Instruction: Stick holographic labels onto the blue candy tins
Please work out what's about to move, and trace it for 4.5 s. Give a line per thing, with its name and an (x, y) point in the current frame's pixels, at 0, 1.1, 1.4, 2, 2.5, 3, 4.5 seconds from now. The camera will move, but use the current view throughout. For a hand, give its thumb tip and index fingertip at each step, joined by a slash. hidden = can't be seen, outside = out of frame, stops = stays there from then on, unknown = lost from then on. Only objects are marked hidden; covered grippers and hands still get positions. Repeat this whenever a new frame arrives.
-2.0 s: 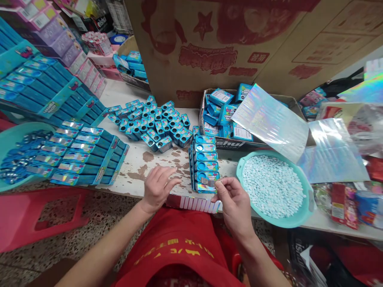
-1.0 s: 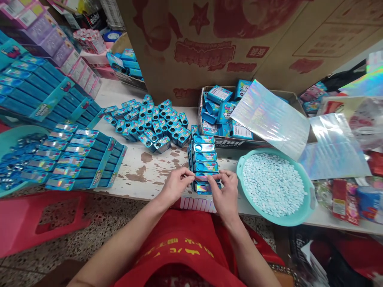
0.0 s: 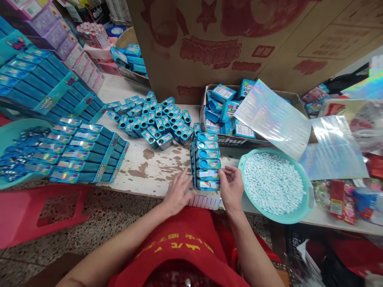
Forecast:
holographic label sheet: (200, 201) (198, 202) (198, 202) (199, 202) (199, 202) (196, 201) (193, 201)
holographic label: hidden hidden hidden hidden hidden (181, 213) (207, 164)
left hand: (193, 190)/(191, 175) (178, 191)/(179, 196) (179, 192)/(180, 194) (178, 192)/(180, 194) (178, 192)/(180, 194) (178, 190)/(179, 192) (180, 180)/(181, 180)
right hand: (222, 170)/(227, 169) (184, 201)/(180, 191) (185, 201)/(181, 190) (184, 202)/(179, 194) (185, 203)/(179, 194) (181, 211)/(181, 215) (216, 178)/(221, 174)

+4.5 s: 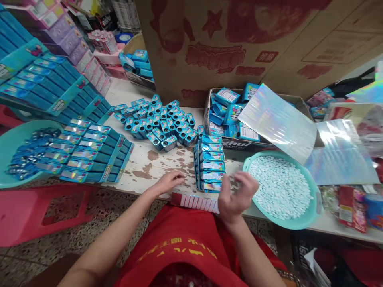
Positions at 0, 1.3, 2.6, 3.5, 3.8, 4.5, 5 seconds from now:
holographic label: hidden (179, 198) (210, 155) stops
left hand: (184, 181)/(184, 181) (176, 192)/(177, 194) (203, 154)/(201, 153) (173, 192)/(172, 198) (172, 192)/(175, 193) (171, 190)/(173, 193) (167, 184)/(170, 184)
right hand: (221, 179)/(226, 175) (180, 206)/(178, 206) (217, 153)/(223, 151) (179, 199)/(174, 191) (179, 200)/(175, 191) (175, 205)/(173, 204) (182, 203)/(181, 201)

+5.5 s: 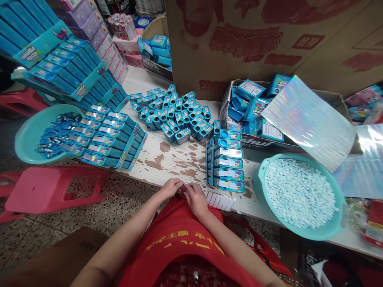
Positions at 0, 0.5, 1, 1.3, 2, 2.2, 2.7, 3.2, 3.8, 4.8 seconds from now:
holographic label sheet: (209, 199) (208, 198) (207, 197) (207, 197) (207, 197) (207, 197) (212, 200) (164, 190) (175, 209) (187, 238)
holographic label: hidden (184, 188) (203, 195) (225, 162) (224, 143) (227, 141) stops
left hand: (183, 183)/(183, 188) (184, 183)/(184, 186) (195, 190)/(198, 189) (215, 163)/(219, 159) (211, 144)/(213, 140) (209, 154)/(216, 143) (200, 196)/(198, 196) (139, 181)/(135, 183) (139, 202)/(131, 193) (175, 228)/(172, 235)
right hand: (186, 192)/(184, 186) (183, 195)/(181, 197) (207, 195)/(207, 200) (232, 162)/(232, 165) (232, 139)/(240, 138) (233, 138)/(241, 136) (228, 206)/(240, 199) (204, 209)/(203, 204) (199, 212)/(192, 205) (198, 247)/(185, 224)

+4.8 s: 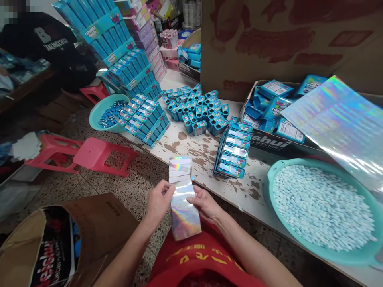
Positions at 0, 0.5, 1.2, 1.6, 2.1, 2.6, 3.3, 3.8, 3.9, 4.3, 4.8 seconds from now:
holographic label sheet: (183, 199) (172, 200) (198, 219) (208, 193) (210, 187) (217, 189) (217, 189) (217, 189) (217, 189) (218, 189) (223, 193)
left hand: (175, 186)/(172, 192) (166, 196)/(166, 200) (195, 207)/(188, 209) (200, 174)/(196, 176) (198, 172)/(196, 174) (221, 185)/(217, 184) (222, 181)/(217, 184) (219, 181)/(218, 178) (219, 181)/(218, 178) (161, 144)/(162, 147) (220, 188)/(223, 189)
right hand: (188, 200)/(183, 188) (189, 207)/(190, 203) (212, 217)/(210, 226) (233, 197)/(231, 199) (230, 193)/(229, 196) (237, 192)/(235, 196) (227, 196)/(226, 184) (226, 193)/(228, 185) (226, 193)/(228, 184) (225, 193)/(223, 190) (261, 202)/(258, 205)

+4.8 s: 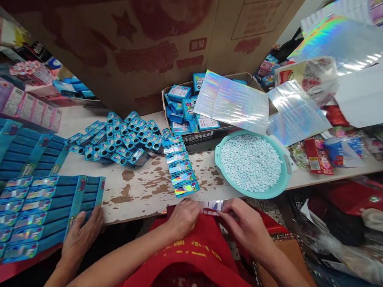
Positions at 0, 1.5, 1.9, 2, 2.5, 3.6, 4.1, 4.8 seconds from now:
holographic label sheet: (199, 209) (210, 207) (210, 207) (210, 207) (210, 207) (210, 207) (199, 210) (195, 206)
tray of six blue candy tins: (180, 164) (180, 164) (174, 174) (164, 185) (161, 185) (94, 203) stops
holographic label: (212, 206) (177, 145) (98, 178) stops
left hand: (191, 216)/(194, 213) (168, 143)/(161, 134) (163, 164)/(163, 156) (151, 174)/(152, 166) (145, 174)/(151, 163) (137, 215)/(141, 207) (194, 215)/(193, 208) (192, 198)/(191, 202)
right hand: (223, 211)/(223, 216) (176, 143)/(184, 133) (181, 167)/(183, 154) (167, 178)/(174, 160) (166, 178)/(171, 159) (132, 211)/(130, 202) (208, 205)/(206, 198) (201, 207)/(194, 199)

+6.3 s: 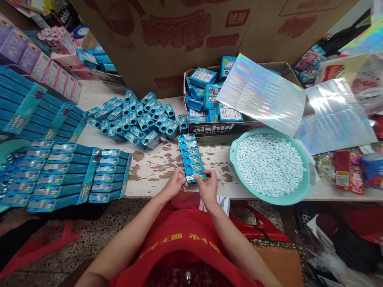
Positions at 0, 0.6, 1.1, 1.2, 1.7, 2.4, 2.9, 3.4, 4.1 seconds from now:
holographic label sheet: (200, 203) (200, 203) (201, 202) (200, 203) (199, 203) (198, 215) (198, 215) (198, 215) (205, 222)
holographic label: hidden hidden hidden hidden (198, 196) (192, 178) (192, 168) stops
left hand: (187, 176)/(184, 175) (179, 183)/(182, 183) (192, 190)/(191, 196) (192, 191)/(191, 197) (192, 189)/(192, 195) (190, 184)/(190, 189) (185, 168)/(183, 166) (181, 177)/(185, 173) (194, 213)/(193, 209)
right hand: (197, 174)/(202, 173) (213, 175)/(212, 172) (200, 199)/(196, 190) (200, 201)/(196, 192) (200, 202)/(198, 203) (195, 179)/(198, 183) (195, 166)/(198, 167) (197, 166)/(202, 164) (197, 200)/(194, 196)

